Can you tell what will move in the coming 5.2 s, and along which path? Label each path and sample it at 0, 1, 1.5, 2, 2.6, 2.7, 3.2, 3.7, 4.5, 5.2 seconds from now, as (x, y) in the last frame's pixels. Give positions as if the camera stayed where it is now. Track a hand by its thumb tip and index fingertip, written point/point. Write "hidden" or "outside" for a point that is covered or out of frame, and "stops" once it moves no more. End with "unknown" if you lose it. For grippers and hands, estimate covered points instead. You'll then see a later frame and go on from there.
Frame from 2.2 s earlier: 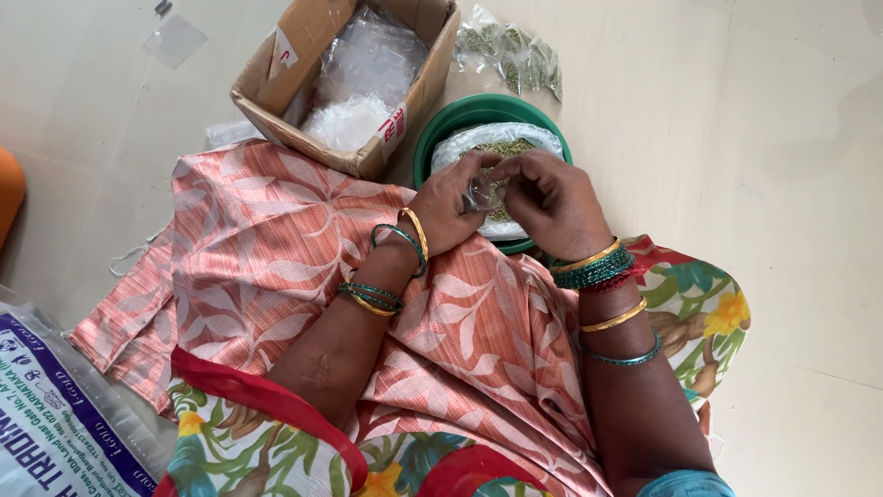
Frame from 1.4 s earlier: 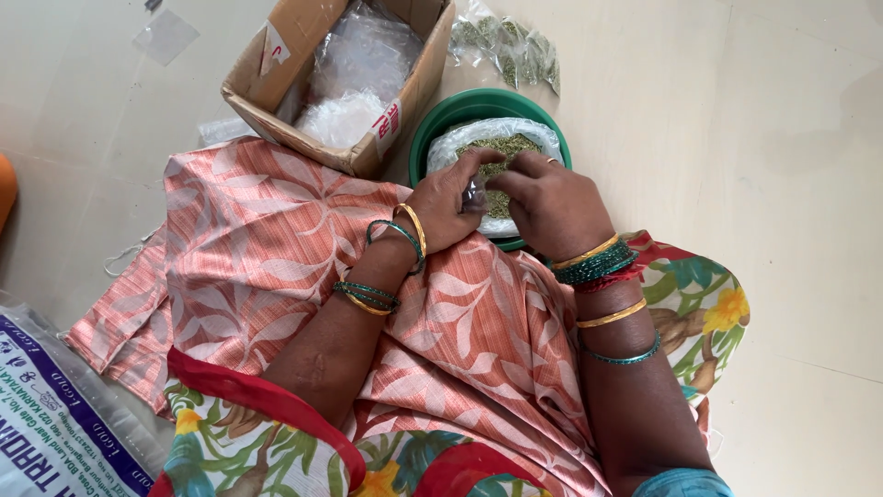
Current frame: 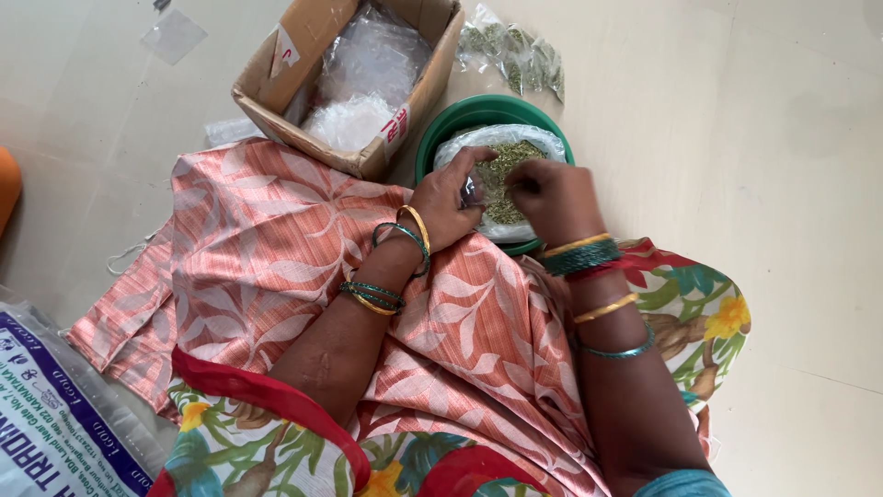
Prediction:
small clear plastic pouch: (472, 191) (476, 191) (459, 180) (472, 184) (474, 185) (473, 183) (470, 184) (476, 181) (489, 167) (491, 172)
left hand: (477, 201)/(490, 152) (477, 206)/(492, 154) (469, 192)/(470, 138) (473, 199)/(483, 145) (474, 201)/(487, 145) (474, 202)/(486, 145) (469, 199)/(479, 146) (473, 203)/(483, 146) (486, 182)/(475, 150) (493, 186)/(499, 171)
right hand: (513, 187)/(509, 178) (514, 179)/(503, 161) (492, 207)/(475, 192) (519, 180)/(512, 169) (500, 181)/(485, 164) (506, 177)/(496, 163) (499, 207)/(490, 201) (502, 179)/(498, 163) (531, 169)/(516, 145) (509, 179)/(517, 176)

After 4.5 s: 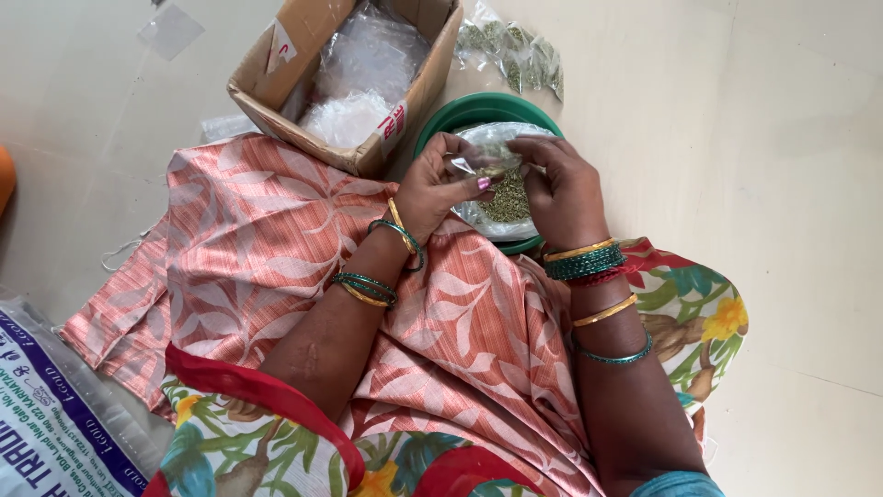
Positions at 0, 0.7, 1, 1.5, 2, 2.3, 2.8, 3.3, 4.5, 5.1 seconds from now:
small clear plastic pouch: (486, 166) (488, 171) (491, 172) (488, 176) (482, 180) (489, 186) (592, 97) (556, 72) (571, 89) (571, 89)
small clear plastic pouch: hidden hidden hidden hidden hidden hidden hidden hidden (402, 46) (497, 159)
open cardboard box: (346, 77) (346, 77) (346, 77) (346, 77) (346, 77) (346, 77) (346, 77) (346, 77) (366, 50) (354, 81)
left hand: (483, 181)/(472, 149) (490, 185)/(496, 170) (491, 188)/(494, 179) (473, 166)/(487, 164) (493, 192)/(497, 179) (492, 196)/(498, 189) (491, 180)/(491, 160) (489, 169)/(490, 153) (387, 36)/(381, 31) (479, 162)/(484, 161)
right hand: (528, 168)/(512, 143) (505, 178)/(513, 174) (508, 176)/(519, 164) (502, 175)/(507, 174) (503, 178)/(502, 170) (506, 182)/(515, 175) (620, 108)/(603, 92) (582, 126)/(566, 86) (604, 104)/(596, 90) (520, 158)/(519, 162)

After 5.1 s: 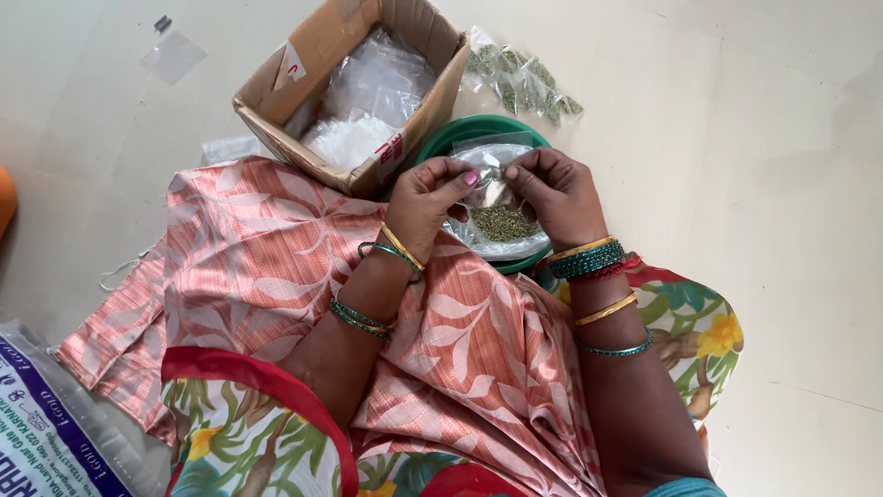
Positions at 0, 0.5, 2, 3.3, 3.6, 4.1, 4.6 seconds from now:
small clear plastic pouch: (490, 171) (481, 184) (470, 194) (471, 206) (467, 218) stops
left hand: (472, 173)/(477, 173) (464, 162)/(457, 178) (474, 159)/(433, 139) (462, 189)/(458, 180) (466, 196)/(459, 186) (469, 184)/(462, 181) (487, 244)/(499, 159)
right hand: (512, 170)/(511, 174) (498, 178)/(506, 188) (497, 185)/(485, 176) (490, 213)/(484, 205) (489, 243)/(482, 229) (480, 221)/(491, 208) (487, 216)/(470, 210)

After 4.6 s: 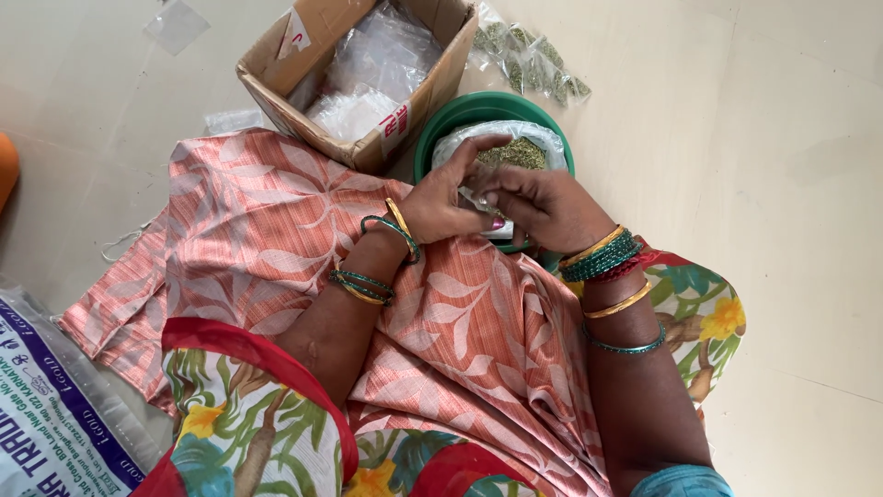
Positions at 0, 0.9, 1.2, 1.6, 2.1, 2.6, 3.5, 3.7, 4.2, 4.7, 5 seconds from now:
small clear plastic pouch: (479, 197) (466, 181) (468, 179) (471, 180) stops
left hand: (494, 228)/(508, 141) (480, 206)/(491, 140) (479, 203)/(493, 138) (480, 205)/(497, 145) (480, 205)/(492, 152) (484, 203)/(486, 147) stops
right hand: (495, 199)/(478, 193) (533, 176)/(521, 166) (489, 205)/(472, 181) (501, 206)/(491, 198) (523, 172)/(522, 156) (513, 167)/(500, 148) (513, 180)/(506, 176) (521, 171)/(518, 160) (520, 161)/(514, 149) (507, 192)/(500, 189) (517, 172)/(515, 158)

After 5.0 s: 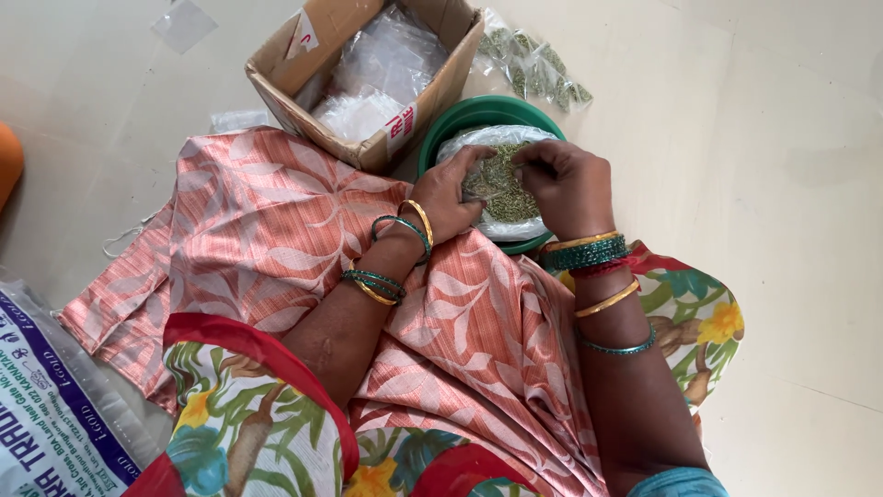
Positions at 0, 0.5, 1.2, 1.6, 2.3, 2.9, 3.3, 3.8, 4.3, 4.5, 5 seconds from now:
small clear plastic pouch: (477, 184) (483, 180) (501, 174) (503, 183) (514, 171) (506, 171) (664, 98) (618, 96) (601, 96) (599, 117) (599, 117)
open cardboard box: (366, 72) (366, 72) (366, 72) (366, 72) (366, 72) (366, 72) (366, 72) (349, 47) (342, 54) (343, 41) (357, 68)
left hand: (483, 203)/(490, 150) (480, 199)/(487, 146) (486, 190)/(491, 160) (493, 210)/(508, 180) (489, 192)/(491, 186) (480, 171)/(485, 172) (485, 177)/(487, 161) (357, 118)/(364, 98) (338, 125)/(336, 126) (338, 102)/(335, 92) (435, 103)/(438, 90)
right hand: (520, 174)/(519, 160) (513, 170)/(501, 155) (522, 186)/(515, 178) (510, 175)/(495, 136) (489, 192)/(495, 139) (494, 177)/(494, 158) (642, 105)/(650, 89) (603, 133)/(605, 110) (572, 137)/(565, 94) (594, 118)/(595, 97) (606, 110)/(592, 98)

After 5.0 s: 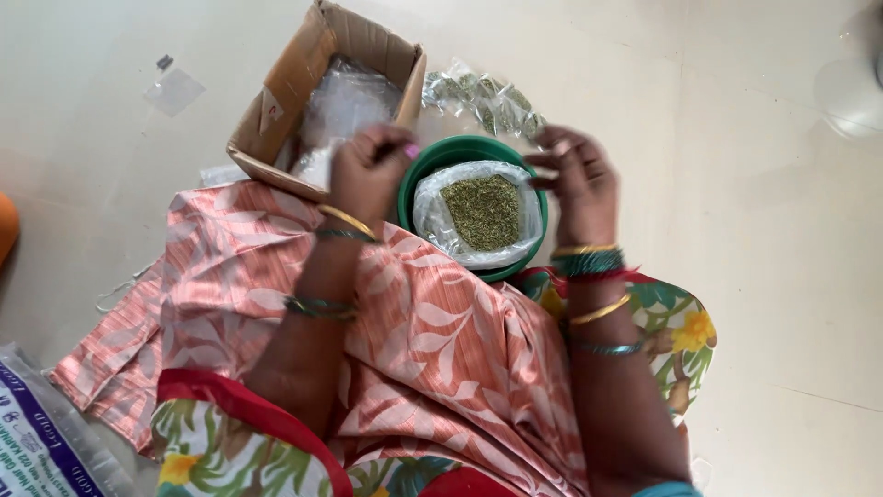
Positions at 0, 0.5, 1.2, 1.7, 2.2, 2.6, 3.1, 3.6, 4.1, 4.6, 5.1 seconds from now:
small clear plastic pouch: (430, 155) (468, 207) (470, 232) (460, 236) (457, 246) (462, 250) (456, 229) (456, 226) (455, 223) (443, 212) (451, 216)
left hand: (410, 151)/(412, 140) (447, 197)/(452, 200) (468, 216)/(458, 219) (462, 209)/(462, 214) (463, 221)/(463, 216) (467, 221)/(461, 217) (481, 269)/(469, 175) (474, 247)/(475, 199) (471, 236)/(471, 199) (458, 230)/(461, 191) (465, 234)/(468, 194)
right hand: (562, 144)/(549, 134) (490, 208)/(492, 182) (501, 223)/(465, 206) (477, 239)/(472, 232) (476, 263)/(475, 255) (472, 271)/(463, 240) (478, 243)/(478, 236) (475, 251)/(456, 229) (496, 236)/(485, 203) (503, 220)/(491, 208) (485, 248)/(473, 239)

